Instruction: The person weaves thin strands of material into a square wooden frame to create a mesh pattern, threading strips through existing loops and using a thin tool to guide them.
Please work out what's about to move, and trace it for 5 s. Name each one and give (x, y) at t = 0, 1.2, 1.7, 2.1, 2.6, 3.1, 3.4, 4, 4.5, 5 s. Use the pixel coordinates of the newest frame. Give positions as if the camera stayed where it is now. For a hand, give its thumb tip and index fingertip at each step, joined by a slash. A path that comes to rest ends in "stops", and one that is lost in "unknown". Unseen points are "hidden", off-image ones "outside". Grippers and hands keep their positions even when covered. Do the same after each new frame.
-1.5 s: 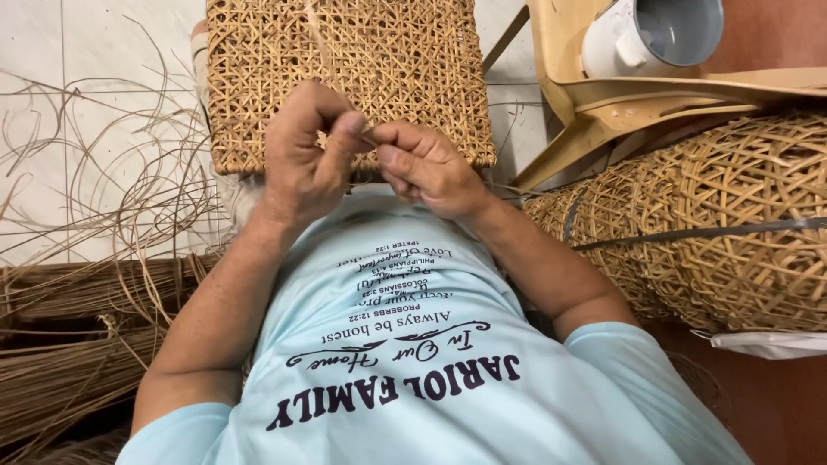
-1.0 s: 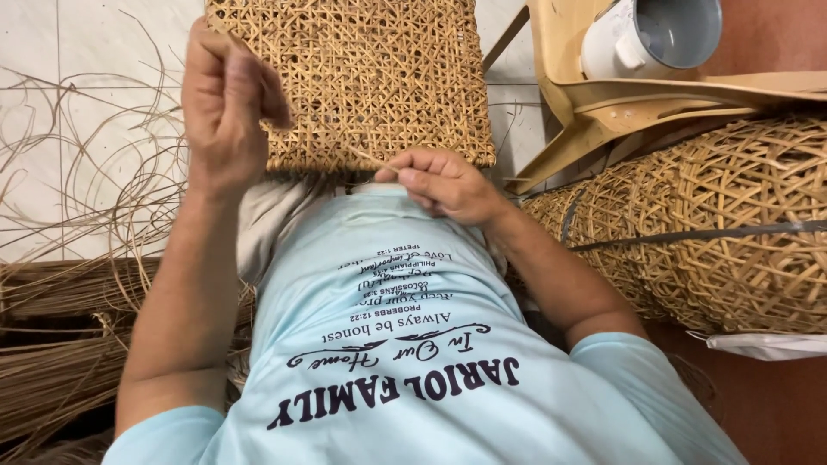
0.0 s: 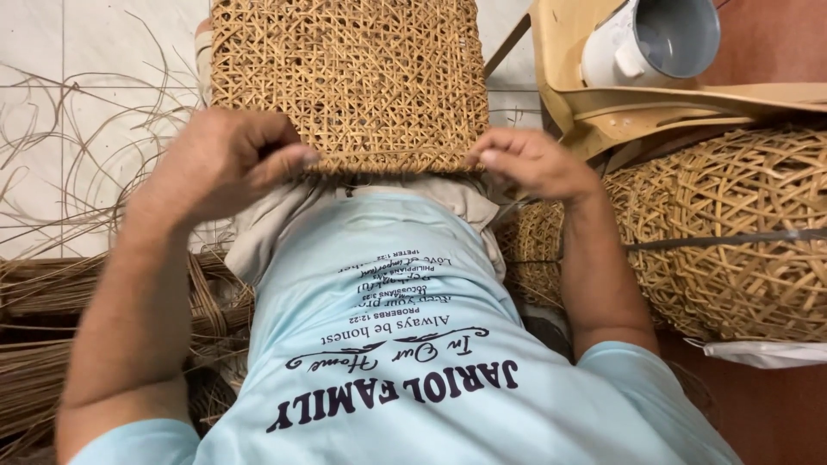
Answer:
thin rattan strip: (433, 168) (382, 151) (383, 163) (385, 164) (389, 172) (379, 165) (383, 174) (369, 178) stops
left hand: (310, 156)/(291, 168) (364, 154)/(373, 149) (377, 170)/(378, 156) (369, 156)/(370, 150) (378, 171)/(378, 161) (359, 168)/(359, 168) (375, 168)/(367, 155) (359, 180)/(361, 186) (367, 195)/(368, 191) (358, 197)/(364, 200)
right hand: (485, 158)/(468, 169) (396, 163)/(388, 149) (389, 164)/(384, 155) (399, 175)/(392, 165) (394, 175)/(391, 171) (393, 165)/(391, 156) (398, 181)/(391, 183) (377, 190)/(368, 187) (376, 198)/(365, 196) (376, 202)/(363, 199)

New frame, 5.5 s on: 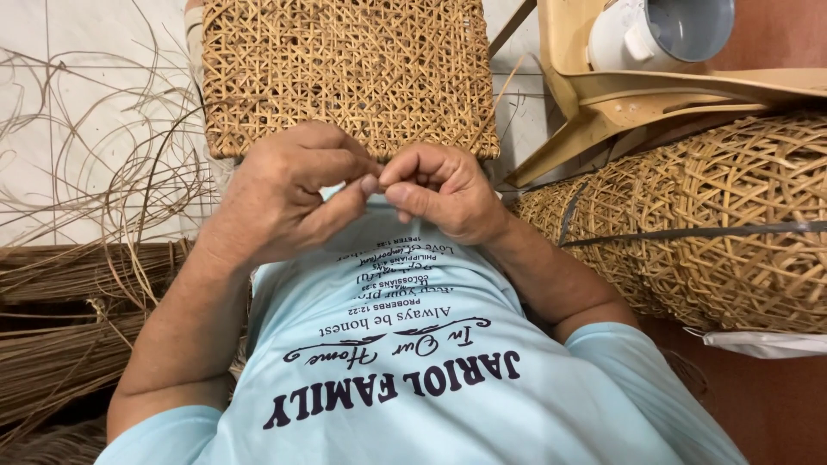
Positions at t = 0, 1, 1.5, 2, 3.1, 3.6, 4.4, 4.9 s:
thin rattan strip: (379, 181) (388, 172) (385, 176) (391, 184) (398, 176) (419, 162) (405, 155) (411, 150)
left hand: (376, 181)/(371, 192) (377, 171)/(369, 162) (373, 181)/(359, 188) (391, 190)/(381, 180) (386, 183)/(383, 180) (384, 196)/(380, 185) (381, 141)/(374, 133) (351, 84)/(340, 90)
right hand: (392, 194)/(385, 190) (400, 182)/(389, 178) (397, 173)/(415, 170) (396, 185)/(399, 182) (401, 172)/(412, 182) (466, 123)/(453, 125) (432, 173)/(389, 156) (468, 179)/(425, 174)

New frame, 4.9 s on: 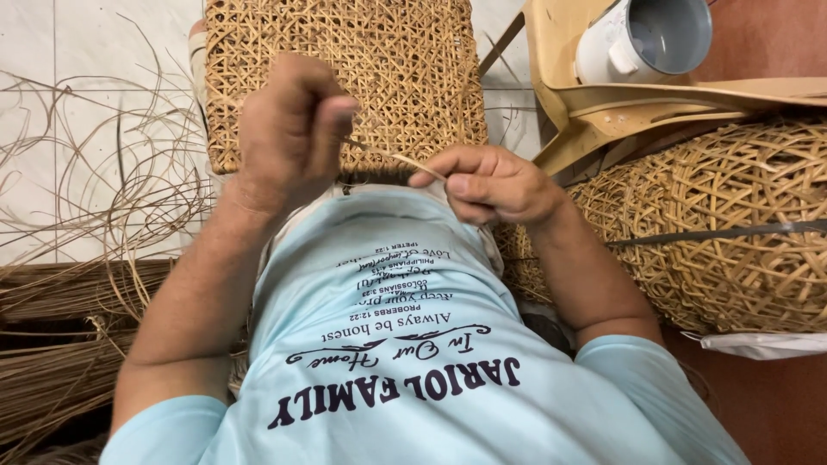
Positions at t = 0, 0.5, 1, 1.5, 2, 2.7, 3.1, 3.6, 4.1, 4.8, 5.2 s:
thin rattan strip: (403, 159) (427, 136) (409, 159) (389, 157) (397, 153) (383, 160) (380, 162) (373, 161) (373, 160) (365, 137) (348, 169)
left hand: (345, 98)/(335, 103) (402, 129)/(382, 122) (405, 145)/(395, 144) (297, 93)/(301, 99) (385, 138)/(368, 105) (333, 119)/(333, 135) (356, 113)/(334, 125) (369, 144)/(357, 164) (305, 97)/(299, 110) (377, 143)/(375, 145) (271, 87)/(289, 102)
right hand: (458, 186)/(418, 181) (464, 147)/(433, 152) (415, 172)/(394, 171) (436, 190)/(405, 181) (407, 165)/(396, 172) (417, 173)/(397, 179) (401, 180)/(382, 181) (389, 179)/(361, 155) (422, 194)/(391, 180) (387, 165)/(361, 153) (389, 190)/(359, 179)

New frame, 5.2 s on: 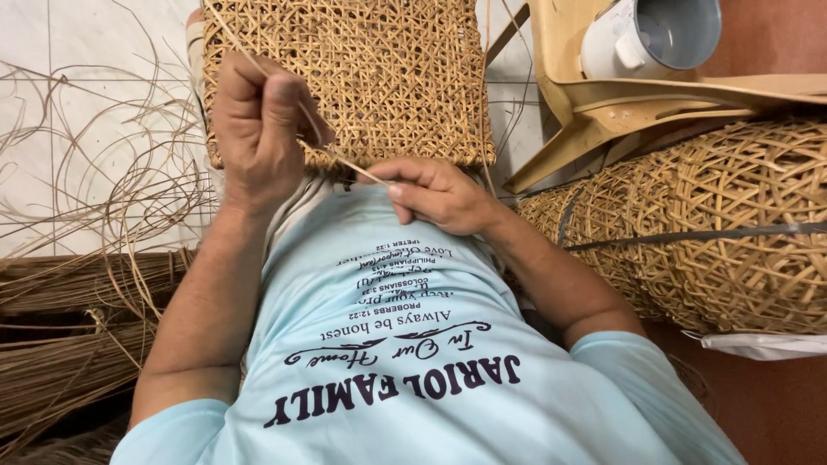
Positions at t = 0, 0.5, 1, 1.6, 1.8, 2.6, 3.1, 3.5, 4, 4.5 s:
thin rattan strip: (351, 165) (392, 163) (373, 159) (369, 148) (365, 134) (360, 158) (354, 155) (352, 156) (347, 158) (357, 157)
left hand: (274, 81)/(292, 96) (366, 159)/(359, 161) (340, 127)/(351, 131) (353, 126)/(346, 126) (377, 139)/(359, 153) (341, 114)/(331, 117) (312, 115)/(313, 137) (287, 89)/(286, 105) (319, 120)/(323, 134) (320, 112)/(311, 111)
right hand: (392, 187)/(363, 176) (428, 182)/(398, 172) (394, 168)/(371, 176) (389, 171)/(387, 181) (378, 163)/(365, 165) (382, 179)/(375, 184) (381, 178)/(367, 175) (381, 187)/(370, 172) (372, 170)/(363, 177) (388, 180)/(375, 175)

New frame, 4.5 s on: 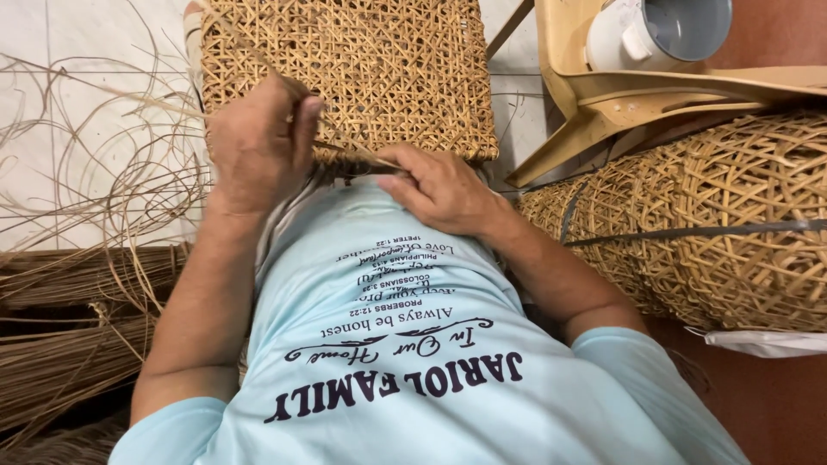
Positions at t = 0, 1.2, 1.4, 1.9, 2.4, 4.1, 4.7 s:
thin rattan strip: (355, 152) (332, 129) (338, 147) (348, 133) (301, 158) (417, 116) (386, 80)
left hand: (318, 106)/(308, 106) (361, 140)/(351, 140) (315, 124)/(318, 131) (368, 146)/(345, 127) (333, 170)/(325, 178) outside/(3, 120) (287, 121)/(262, 44)
right hand: (386, 175)/(374, 170) (369, 162)/(358, 159) (378, 166)/(367, 171) (375, 169)/(370, 168) (396, 184)/(390, 191) (494, 129)/(482, 148) (405, 81)/(391, 79)

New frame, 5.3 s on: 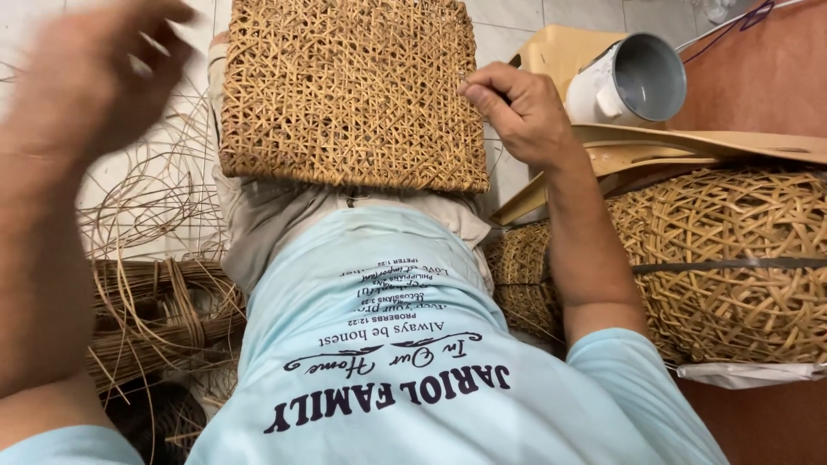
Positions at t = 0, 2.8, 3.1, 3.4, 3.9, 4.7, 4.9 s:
thin rattan strip: (457, 88) (257, 141) (263, 142) (272, 148) (349, 161) (371, 202) (365, 195)
right hand: (470, 92)/(465, 104) (374, 173)/(366, 182) (400, 176)/(393, 185) (425, 181)/(419, 187) (415, 178)/(397, 176) (384, 209)/(373, 209) (377, 207)/(369, 206)

